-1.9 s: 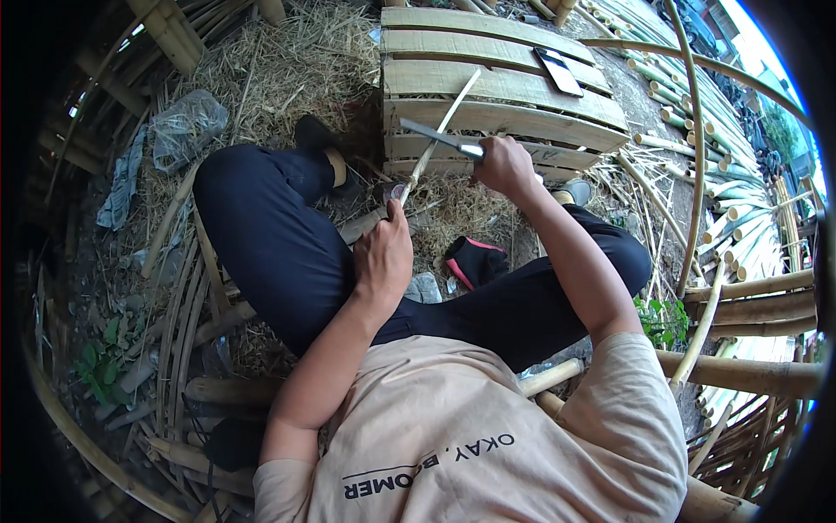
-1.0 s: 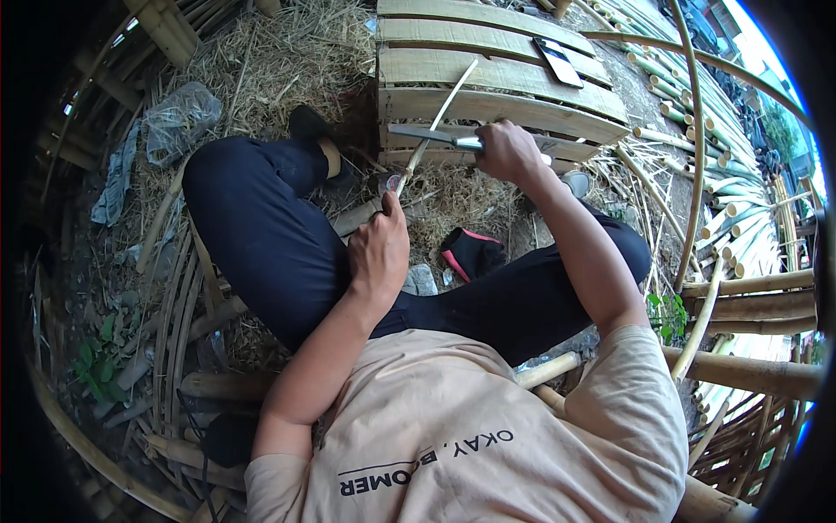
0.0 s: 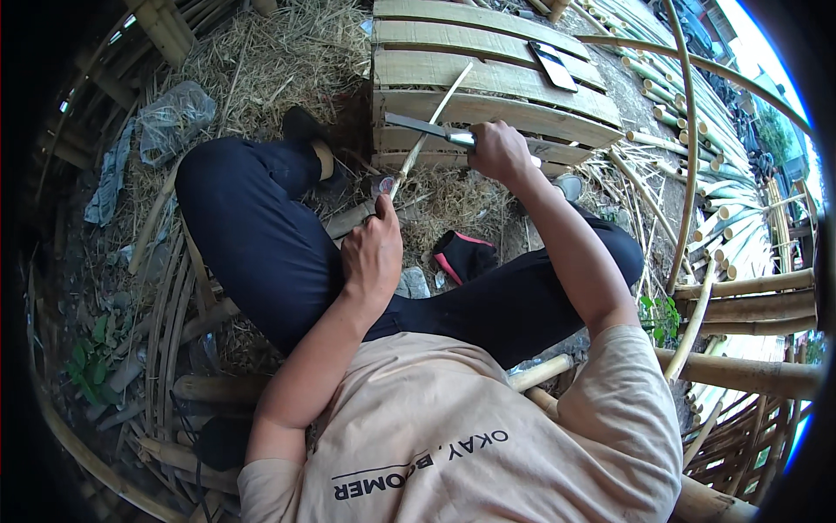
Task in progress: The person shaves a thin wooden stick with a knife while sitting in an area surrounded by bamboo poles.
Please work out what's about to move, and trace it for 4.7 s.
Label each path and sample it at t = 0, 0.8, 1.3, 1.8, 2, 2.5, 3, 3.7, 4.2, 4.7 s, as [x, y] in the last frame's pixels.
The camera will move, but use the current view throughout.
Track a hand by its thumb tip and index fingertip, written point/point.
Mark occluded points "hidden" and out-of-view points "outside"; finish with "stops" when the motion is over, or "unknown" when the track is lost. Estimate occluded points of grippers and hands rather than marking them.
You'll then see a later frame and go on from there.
knife with metal blade: [444, 132] [444, 131] [446, 128] [462, 116] [443, 130] [461, 119] [460, 119] [477, 113] [458, 122] [462, 116]
left hand: [383, 222]/[376, 202] [384, 217]/[377, 207] [383, 223]/[376, 201] [385, 220]/[377, 202] [384, 223]/[377, 201] [390, 214]/[384, 212] [394, 218]/[389, 215] stops
right hand: [479, 149]/[478, 143] [475, 150]/[475, 146] [479, 149]/[480, 143] [487, 141]/[488, 136] [477, 146]/[476, 141] [486, 143]/[487, 138] [487, 146]/[487, 141] [498, 137]/[496, 133] [489, 144]/[487, 140] [491, 139]/[489, 137]

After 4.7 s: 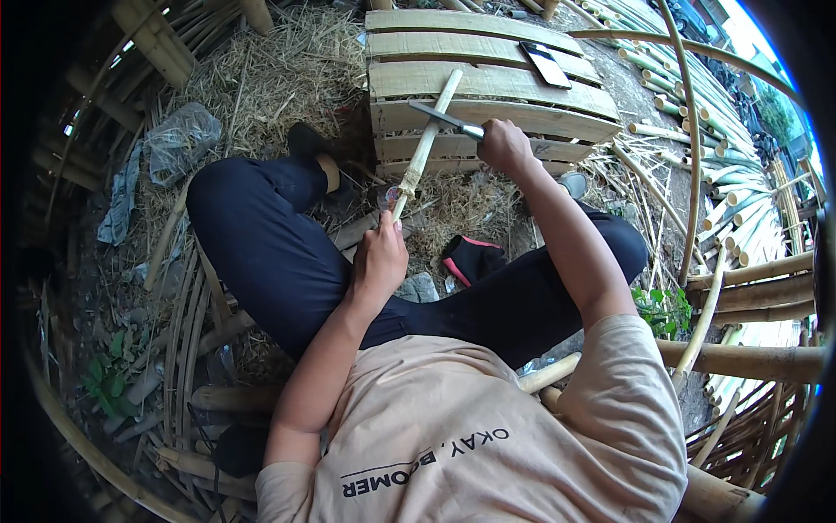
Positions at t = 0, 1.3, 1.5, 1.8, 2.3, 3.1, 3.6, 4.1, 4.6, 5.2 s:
knife with metal blade: [458, 123] [448, 147] [458, 125] [460, 122] [444, 137] [451, 110] [463, 101] [456, 105] [451, 105] [433, 152]
right hand: [488, 144]/[486, 141] [476, 165]/[477, 162] [487, 150]/[487, 147] [490, 146]/[489, 143] [479, 151]/[479, 148] [483, 133]/[481, 129] [489, 129]/[492, 125] [487, 133]/[489, 123] [486, 133]/[486, 126] [449, 166]/[461, 165]

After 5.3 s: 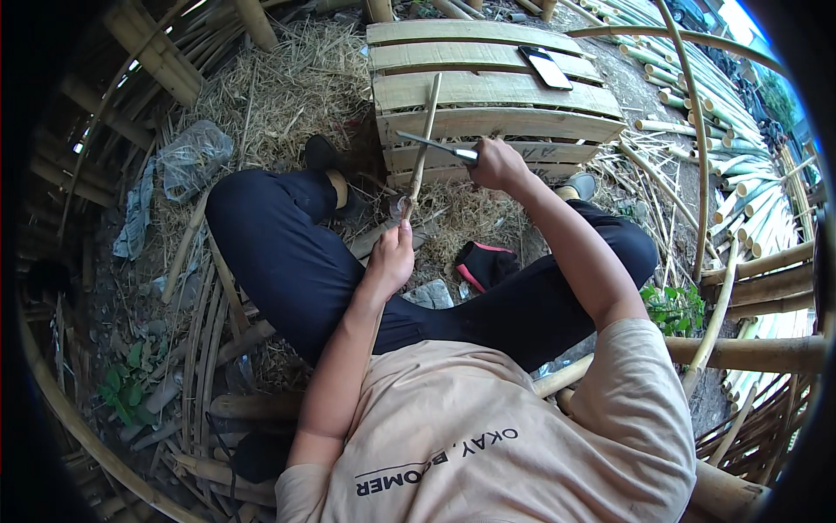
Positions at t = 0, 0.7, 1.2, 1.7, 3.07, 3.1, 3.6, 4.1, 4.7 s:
knife with metal blade: [449, 149] [462, 125] [452, 158] [453, 140] [465, 134] [464, 135] [459, 135] stops
thin bamboo stick: [406, 217] [416, 222] [410, 220] [411, 225] [415, 224] [413, 225] [403, 237] [403, 237] [408, 229]
left hand: [404, 219]/[405, 243] [412, 224]/[415, 251] [408, 224]/[411, 251] [407, 224]/[411, 252] [418, 231]/[409, 246] [419, 233]/[408, 246] [274, 176]/[252, 168] [300, 204]/[278, 209] [417, 236]/[404, 232]
right hand: [474, 164]/[479, 162] [489, 148]/[493, 146] [486, 169]/[487, 163] [490, 162]/[491, 157] stops

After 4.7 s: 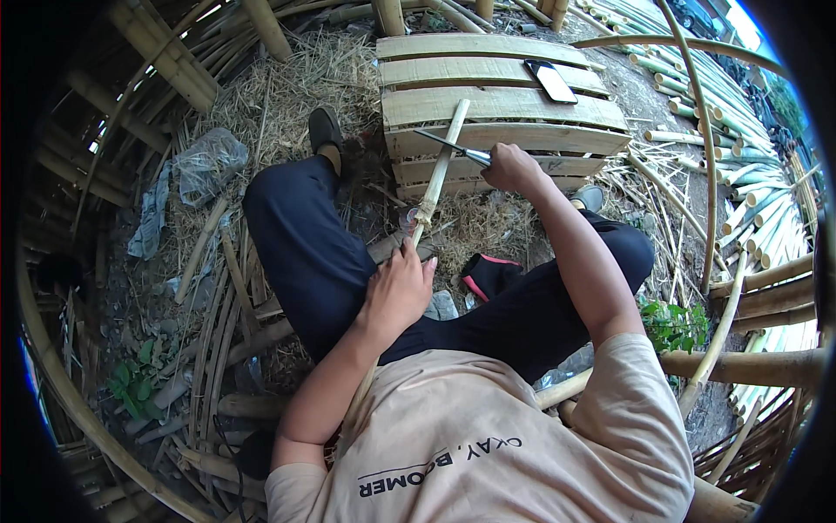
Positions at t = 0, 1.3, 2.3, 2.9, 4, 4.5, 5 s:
knife with metal blade: [464, 149] [454, 183] [456, 169] [450, 178] [457, 156] [463, 137] [465, 129]
left hand: [422, 249]/[409, 245] [415, 255]/[412, 268] [412, 254]/[409, 268] [413, 255]/[408, 271] stops
right hand: [491, 169]/[496, 167] [490, 200]/[497, 193] [490, 184]/[493, 178] [488, 187]/[491, 184] [488, 168]/[489, 164] [492, 160]/[496, 156] [496, 151]/[498, 149]

